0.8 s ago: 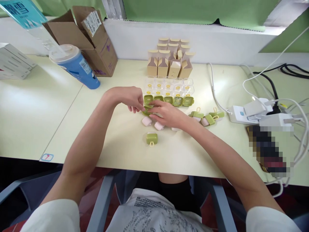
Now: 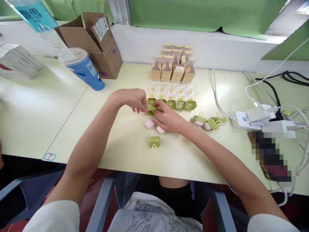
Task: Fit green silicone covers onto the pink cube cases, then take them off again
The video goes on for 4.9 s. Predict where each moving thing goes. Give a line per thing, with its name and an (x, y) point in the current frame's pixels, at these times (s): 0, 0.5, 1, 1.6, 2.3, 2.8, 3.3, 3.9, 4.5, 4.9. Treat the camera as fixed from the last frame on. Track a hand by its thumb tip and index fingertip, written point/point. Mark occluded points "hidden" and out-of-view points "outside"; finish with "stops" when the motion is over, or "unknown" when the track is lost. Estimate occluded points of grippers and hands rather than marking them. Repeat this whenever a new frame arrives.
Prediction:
green silicone cover: (154, 140) (154, 140) (154, 140) (152, 138) (175, 93) (177, 95) (177, 97) (173, 96) (161, 108) (160, 108)
pink cube case: hidden hidden hidden hidden (167, 93) (172, 97) (173, 96) (175, 121) (177, 148) (175, 148)
left hand: (146, 112)/(143, 114) (147, 112)/(144, 114) (149, 110)/(142, 112) (149, 112)/(140, 111) (175, 99)/(173, 96) (169, 96)/(174, 95) (168, 97)/(175, 97) (172, 142)/(174, 148) (172, 148)/(163, 144) (145, 100)/(140, 100)
right hand: (153, 119)/(153, 119) (151, 120)/(151, 116) (157, 116)/(153, 118) (155, 145)/(149, 141) (177, 89)/(172, 85) (174, 95)/(175, 93) (175, 98)/(174, 95) (173, 93)/(172, 90) (164, 109)/(160, 108) (162, 107)/(158, 108)

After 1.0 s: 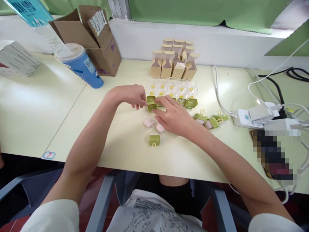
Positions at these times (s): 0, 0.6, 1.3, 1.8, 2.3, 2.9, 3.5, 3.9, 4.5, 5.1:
green silicone cover: (154, 139) (151, 136) (175, 90) (177, 93) (178, 95) (173, 94) (161, 107) stops
green silicone cover: (200, 117) (200, 117) (200, 117) (200, 117) (200, 117) (200, 117) (200, 117) (200, 117) (200, 117) (204, 105)
pink cube case: hidden hidden (167, 91) (172, 95) (174, 94) (175, 120) (177, 146) stops
pink cube case: (200, 121) (200, 121) (200, 121) (200, 121) (200, 121) (200, 121) (200, 121) (200, 121) (200, 121) (202, 109)
left hand: (149, 108)/(142, 111) (149, 110)/(139, 109) (175, 97)/(174, 93) (169, 93)/(175, 93) (169, 95)/(176, 94) (172, 140)/(174, 147) (172, 147)/(163, 143) (144, 98)/(140, 98) (151, 105)/(146, 95) (153, 100)/(148, 95)
right hand: (156, 115)/(153, 117) (155, 144)/(149, 140) (177, 86)/(172, 82) (175, 92)/(175, 90) (175, 96)/(174, 92) (173, 91)/(173, 88) (164, 107)/(160, 106) (162, 105)/(158, 106) (201, 118)/(198, 110) (196, 111)/(197, 104)

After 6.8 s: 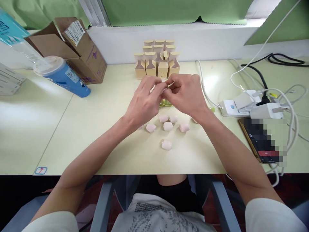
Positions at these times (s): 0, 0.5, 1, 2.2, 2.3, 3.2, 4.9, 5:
green silicone cover: (165, 90) (158, 86) (165, 89) (159, 105) (158, 105) hidden (159, 107) (159, 107)
green silicone cover: (209, 111) (209, 111) (209, 111) (209, 111) (209, 111) (204, 101) (166, 95) (165, 89)
pink cube case: hidden (147, 70) hidden hidden hidden (153, 144) stops
left hand: (158, 91)/(167, 88) (151, 72)/(151, 63) unknown
right hand: (163, 90)/(161, 91) (161, 79)/(160, 79) (166, 91)/(163, 88) (162, 102)/(159, 102) (162, 103)/(158, 102) (207, 106)/(203, 102) (162, 89)/(162, 78) (168, 92)/(163, 79)

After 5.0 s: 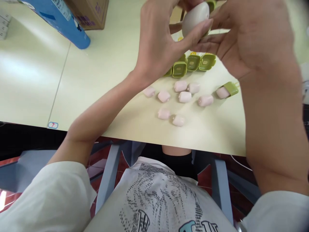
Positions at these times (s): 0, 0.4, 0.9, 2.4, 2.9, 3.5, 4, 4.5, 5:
green silicone cover: (211, 8) (214, 37) (200, 58) (191, 69) stops
green silicone cover: (231, 88) (231, 88) (231, 88) (230, 90) (202, 35) (181, 51) (193, 39) (202, 57) (206, 66)
pink cube case: (195, 21) (188, 103) hidden hidden (178, 108) stops
pink cube case: (223, 93) (223, 93) (223, 93) (221, 89) (204, 17) (186, 40) (191, 20) (189, 34) (166, 79)
left hand: (210, 1)/(194, 6) (184, 101)/(182, 99) (181, 108)/(179, 109) (188, 94)/(188, 94) (197, 42)/(199, 27) (181, 59)/(181, 43) (198, 25)/(186, 25) (193, 39)/(180, 43) (161, 84)/(157, 80)
right hand: (204, 30)/outside (210, 41)/(209, 37) (201, 56)/(197, 58) (223, 94)/(224, 87) (193, 15)/(197, 21) (183, 42)/(188, 38) (195, 20)/(199, 23) unknown

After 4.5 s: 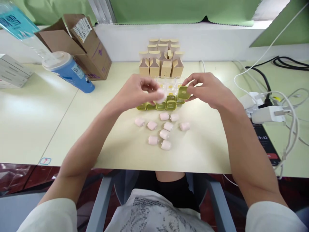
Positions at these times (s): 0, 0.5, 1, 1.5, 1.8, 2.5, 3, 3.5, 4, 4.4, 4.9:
green silicone cover: (175, 101) (182, 103) stops
pink cube case: (140, 122) (140, 122) (140, 122) (140, 122) (141, 123) (144, 126) (144, 126) (157, 128) stops
pink cube case: (153, 140) (153, 140) (153, 140) (153, 140) (153, 140) (153, 140) (153, 140) (153, 140) (154, 142) (147, 136) (131, 124)
pink cube case: (161, 95) (152, 117) (150, 117) (128, 120) (134, 126) (138, 126) stops
pink cube case: (168, 126) (168, 126) (168, 126) (168, 126) hidden hidden hidden hidden (169, 128) (169, 123) (162, 123)
left hand: (164, 96)/(158, 97) (149, 119)/(146, 117) (147, 119)/(143, 114) (127, 123)/(133, 120) (139, 131)/(140, 119) (142, 127)/(146, 121) (142, 127)/(147, 119) (145, 128)/(147, 118) (153, 145)/(157, 141) (142, 141)/(151, 140) (136, 128)/(139, 121)

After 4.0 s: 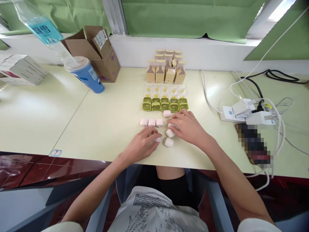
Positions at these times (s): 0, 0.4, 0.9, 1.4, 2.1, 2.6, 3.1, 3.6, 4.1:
pink cube case: (157, 139) (151, 132) (136, 122) (143, 122) stops
pink cube case: (144, 122) (144, 122) (144, 122) (151, 123) stops
pink cube case: (159, 122) (159, 122) (159, 122) (165, 122) stops
pink cube case: (167, 113) (167, 113) (167, 113) (167, 113) (167, 113) (169, 114) (151, 135) (158, 143) (162, 141)
pink cube case: hidden hidden hidden hidden hidden hidden (188, 124) (182, 131) (181, 131)
pink cube case: (171, 126) (172, 122) (166, 122) (172, 122) (175, 123) (181, 119) (175, 121) stops
pink cube case: hidden hidden hidden hidden hidden hidden (197, 128) (193, 132) (190, 131)
left hand: (156, 140)/(161, 137) (148, 136)/(155, 136) (142, 125)/(144, 119) (148, 125)/(150, 121) (151, 122)/(153, 116) (164, 110)/(164, 113) (147, 136)/(148, 131) (157, 144)/(159, 139) (168, 144)/(168, 137)
right hand: (171, 125)/(168, 123) (174, 124)/(171, 120) (166, 124)/(163, 121) (169, 122)/(168, 119) (177, 118)/(172, 116) (182, 124)/(178, 116) (190, 128)/(182, 120) (190, 133)/(185, 127) (186, 134)/(180, 128)

